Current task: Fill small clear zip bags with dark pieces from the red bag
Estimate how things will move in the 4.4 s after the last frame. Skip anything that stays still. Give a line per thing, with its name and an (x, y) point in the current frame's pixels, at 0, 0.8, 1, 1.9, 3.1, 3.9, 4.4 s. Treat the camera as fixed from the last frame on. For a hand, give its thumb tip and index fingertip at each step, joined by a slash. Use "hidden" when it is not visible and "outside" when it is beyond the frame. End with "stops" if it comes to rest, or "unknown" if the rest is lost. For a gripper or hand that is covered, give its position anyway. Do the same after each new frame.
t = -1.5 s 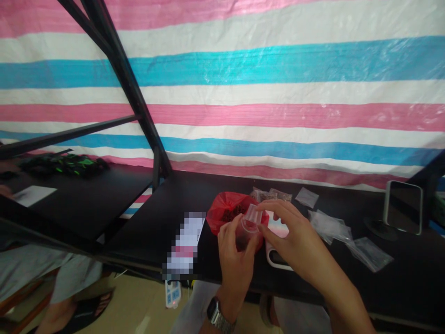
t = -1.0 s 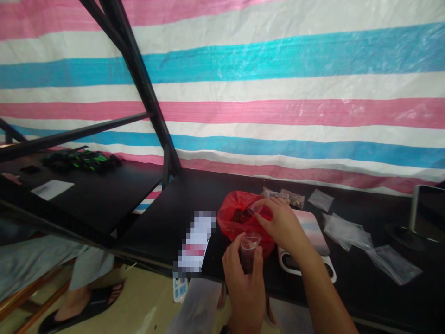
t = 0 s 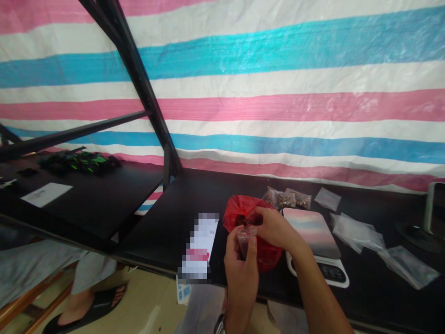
small clear zip bag: (244, 241) (240, 237) (238, 236) (246, 242) (266, 268) (257, 255) (253, 243)
small clear plastic cup: (249, 221) (245, 218) (246, 219) (254, 223) (264, 246) (255, 226) (256, 220)
left hand: (251, 235)/(243, 227) (246, 230)/(238, 224) (242, 227)/(236, 224) (252, 237)/(241, 223) (271, 265)/(256, 248) (261, 251)/(249, 239) (260, 237)/(250, 229)
right hand: (251, 226)/(247, 224) (250, 222)/(245, 219) (248, 226)/(244, 223) (263, 230)/(253, 222) (276, 244)/(263, 240) (261, 230)/(254, 226) (262, 221)/(257, 218)

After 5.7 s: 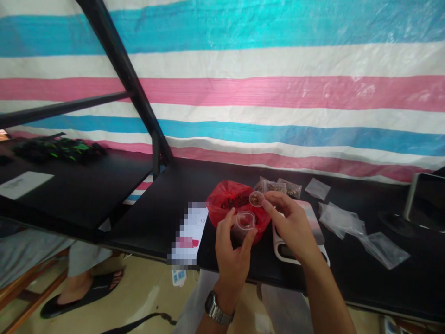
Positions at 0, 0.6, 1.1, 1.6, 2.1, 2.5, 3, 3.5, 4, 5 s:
small clear zip bag: (243, 228) (237, 230) (252, 248) (241, 249) (229, 235) (233, 233) (236, 234) (234, 234) (233, 234) (219, 232)
small clear plastic cup: (257, 199) (243, 212) (245, 206) (253, 227) (229, 210) (239, 208) (240, 215) (238, 218) (246, 205) (230, 207)
left hand: (249, 226)/(234, 210) (243, 226)/(228, 211) (256, 248)/(241, 231) (245, 247)/(233, 230) (232, 229)/(220, 218) (238, 228)/(224, 216) (242, 230)/(227, 213) (240, 230)/(226, 214) (237, 233)/(225, 219) (225, 228)/(214, 220)
right hand: (261, 200)/(261, 198) (253, 216)/(248, 203) (252, 208)/(247, 205) (259, 232)/(250, 227) (235, 213)/(232, 211) (244, 208)/(240, 207) (249, 222)/(240, 214) (250, 222)/(237, 210) (248, 204)/(246, 201) (236, 204)/(234, 201)

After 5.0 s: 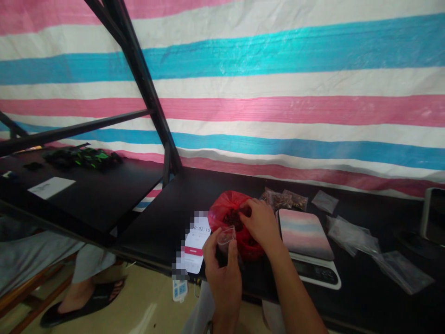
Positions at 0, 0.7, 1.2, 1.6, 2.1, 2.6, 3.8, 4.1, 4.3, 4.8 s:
small clear zip bag: (225, 241) (231, 238) (238, 241) (237, 241) (223, 248) (230, 238) (235, 238) (234, 239) (234, 238) (233, 236)
small clear plastic cup: (236, 217) (240, 218) (243, 223) (242, 223) (244, 216) (238, 221) (242, 220) (238, 223) (247, 211) (247, 212)
left hand: (231, 237)/(220, 229) (236, 236)/(224, 225) (243, 240)/(231, 225) (242, 239)/(230, 225) (231, 246)/(214, 235) (234, 238)/(222, 227) (242, 239)/(227, 225) (241, 237)/(227, 224) (240, 238)/(226, 225) (237, 239)/(223, 225)
right hand: (242, 213)/(240, 211) (246, 219)/(244, 218) (254, 230)/(247, 218) (253, 227)/(246, 210) (252, 214)/(248, 211) (244, 222)/(241, 220) (251, 228)/(246, 222) (250, 230)/(245, 225) (253, 217)/(250, 213) (243, 232)/(239, 230)

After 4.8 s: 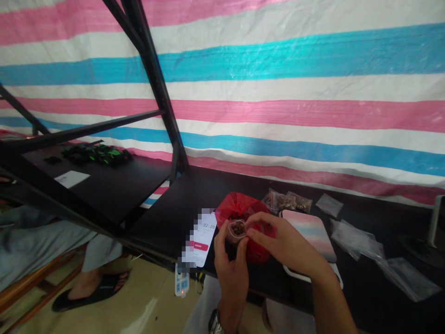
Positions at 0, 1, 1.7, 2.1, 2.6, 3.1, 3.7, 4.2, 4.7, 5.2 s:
small clear zip bag: (236, 233) (281, 238) (255, 232) (252, 231) (254, 232) (254, 229) (260, 230) (257, 234) (254, 238) (256, 238)
left hand: (241, 236)/(227, 223) (295, 236)/(285, 226) (247, 227)/(251, 221) (243, 228)/(246, 223) (245, 231)/(246, 225) (249, 229)/(246, 223) (255, 233)/(257, 227) (246, 225)/(250, 225) (243, 224)/(248, 228) (249, 225)/(250, 226)
right hand: (246, 229)/(242, 227) (296, 223)/(292, 228) (254, 218)/(248, 218) (253, 219)/(246, 220) (255, 218)/(249, 224) (259, 214)/(254, 211) (269, 217)/(265, 220) (268, 222)/(264, 225) (262, 226)/(261, 228) (258, 226)/(256, 226)

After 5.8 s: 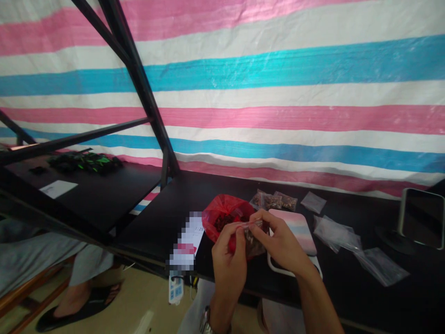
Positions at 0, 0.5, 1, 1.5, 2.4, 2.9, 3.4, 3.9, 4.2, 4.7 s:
small clear zip bag: (252, 239) (286, 229) (287, 228) (287, 228) (266, 224) (257, 226) (253, 229) (237, 221) (240, 215) (238, 218)
left hand: (241, 226)/(248, 229) (262, 258)/(273, 251) outside outside (260, 235)/(265, 232) (260, 221)/(257, 228) (249, 221)/(248, 235) (232, 216)/(232, 225) (217, 210)/(223, 223) (232, 247)/(242, 247)
right hand: (248, 224)/(248, 227) (296, 216)/(294, 220) (334, 216)/(328, 213) (320, 213)/(314, 213) (274, 227)/(275, 230) (253, 231)/(260, 234) (256, 219)/(263, 228) (240, 241)/(240, 212) (246, 220)/(247, 212) (243, 217)/(240, 207)

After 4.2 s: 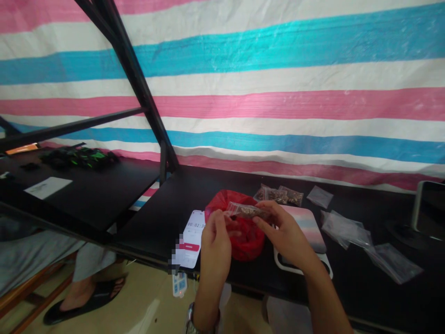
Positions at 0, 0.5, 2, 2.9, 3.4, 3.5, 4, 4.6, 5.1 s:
small clear zip bag: (245, 212) (242, 214) (257, 210) (258, 227) (294, 226) stops
red plastic bag of dark pieces: (235, 225) (235, 225) (235, 225) (235, 225) (235, 225) (235, 225) (235, 225) (238, 218) (237, 215)
left hand: (220, 207)/(227, 221) (237, 245)/(247, 245) (234, 242)/(243, 244) (248, 221)/(259, 215) (241, 216)/(245, 213) (235, 215)/(241, 215) (232, 225)/(234, 222) (248, 247)/(261, 255) (247, 234)/(248, 217)
right hand: (252, 217)/(252, 208) (248, 214)/(245, 203) (257, 207)/(257, 204) (266, 219)/(263, 216) (311, 209)/(309, 207) (321, 208)/(318, 205) (324, 208)/(316, 210) (317, 207)/(311, 207) (308, 208)/(302, 203)

